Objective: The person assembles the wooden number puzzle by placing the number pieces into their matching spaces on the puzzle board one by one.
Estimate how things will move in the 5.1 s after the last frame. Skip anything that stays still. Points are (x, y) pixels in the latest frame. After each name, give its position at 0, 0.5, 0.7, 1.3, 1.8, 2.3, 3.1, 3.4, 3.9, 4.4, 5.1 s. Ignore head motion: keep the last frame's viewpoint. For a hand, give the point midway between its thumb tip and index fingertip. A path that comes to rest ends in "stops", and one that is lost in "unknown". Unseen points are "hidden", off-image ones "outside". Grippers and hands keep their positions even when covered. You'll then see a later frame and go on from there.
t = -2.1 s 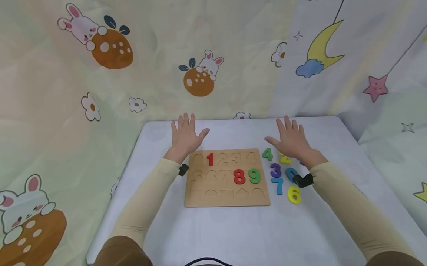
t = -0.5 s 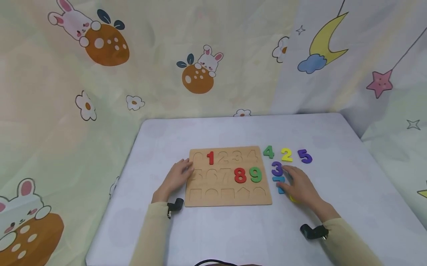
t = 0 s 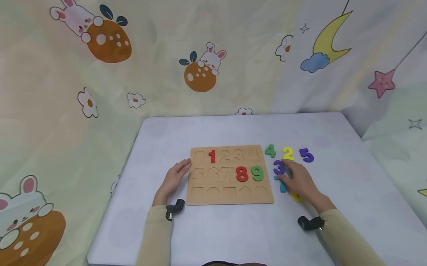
purple number 3 piece: (279, 167) (278, 166) (278, 166) (272, 163) (260, 160) (248, 158) (241, 156) stops
left hand: (190, 164) (192, 165) (192, 166) (193, 168) (192, 169) (194, 171) (195, 173) (195, 173) (192, 169) stops
right hand: (282, 169) (278, 166) (278, 166) (274, 162) (261, 158) (249, 158) (241, 156) (239, 156) unknown

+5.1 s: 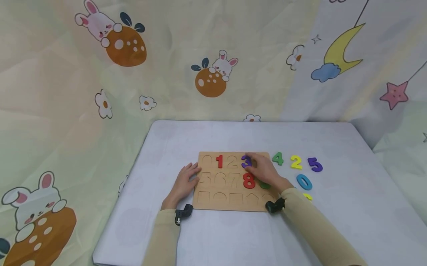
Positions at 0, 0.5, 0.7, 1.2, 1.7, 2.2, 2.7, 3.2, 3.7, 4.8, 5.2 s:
green number 4 piece: (278, 158) (278, 158) (278, 158) (278, 159) (277, 159) (275, 158) (268, 161) (263, 161) stops
right hand: (247, 161) (262, 157) (272, 156) (279, 159) (280, 158) (278, 158) (271, 160) (266, 161) (266, 162) (277, 162) (290, 160)

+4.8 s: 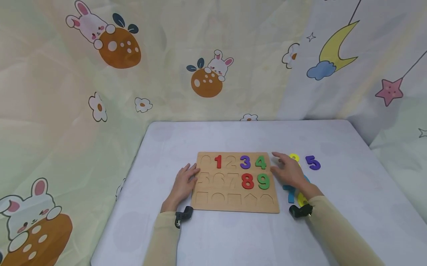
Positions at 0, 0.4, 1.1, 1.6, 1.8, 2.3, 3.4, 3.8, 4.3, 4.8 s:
yellow number 2 piece: (295, 158) (295, 158) (294, 160) (293, 161) (293, 162) (288, 160) (264, 161) (261, 161) (254, 161) (250, 160)
right hand: (275, 161) (288, 159) (297, 160) (294, 162) (294, 162) (289, 160) (266, 161) (261, 160) (254, 160) (251, 160)

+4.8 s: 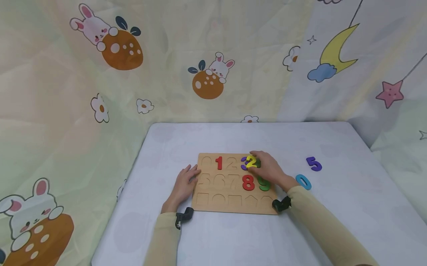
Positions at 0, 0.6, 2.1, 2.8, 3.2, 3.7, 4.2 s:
yellow number 2 piece: (251, 161) (243, 162) (233, 163) stops
right hand: (251, 162) (242, 162) (232, 162) (232, 162) (239, 162) (247, 164) (261, 165)

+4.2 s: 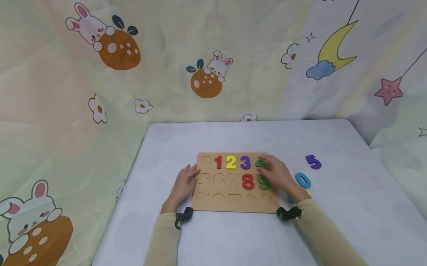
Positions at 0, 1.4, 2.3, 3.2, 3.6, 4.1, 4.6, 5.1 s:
purple number 5 piece: (314, 162) (310, 163) (310, 163) (310, 162) (308, 164) (297, 164) (284, 166) (270, 170)
right hand: (260, 163) (306, 162) (309, 165) (311, 163) (309, 163) (299, 164) (285, 166) (270, 169)

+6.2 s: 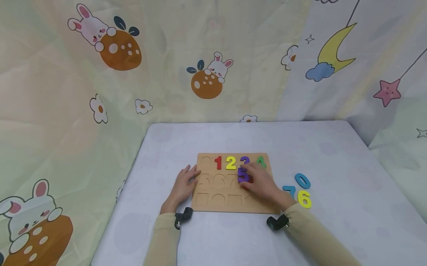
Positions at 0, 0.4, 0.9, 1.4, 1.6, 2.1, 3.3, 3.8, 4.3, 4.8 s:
purple number 5 piece: (244, 175) (235, 179) (226, 182) (220, 183) (218, 183) (215, 185) (206, 182) stops
right hand: (241, 176) (233, 179) (224, 183) (217, 184) (216, 184) (212, 186) (203, 183) stops

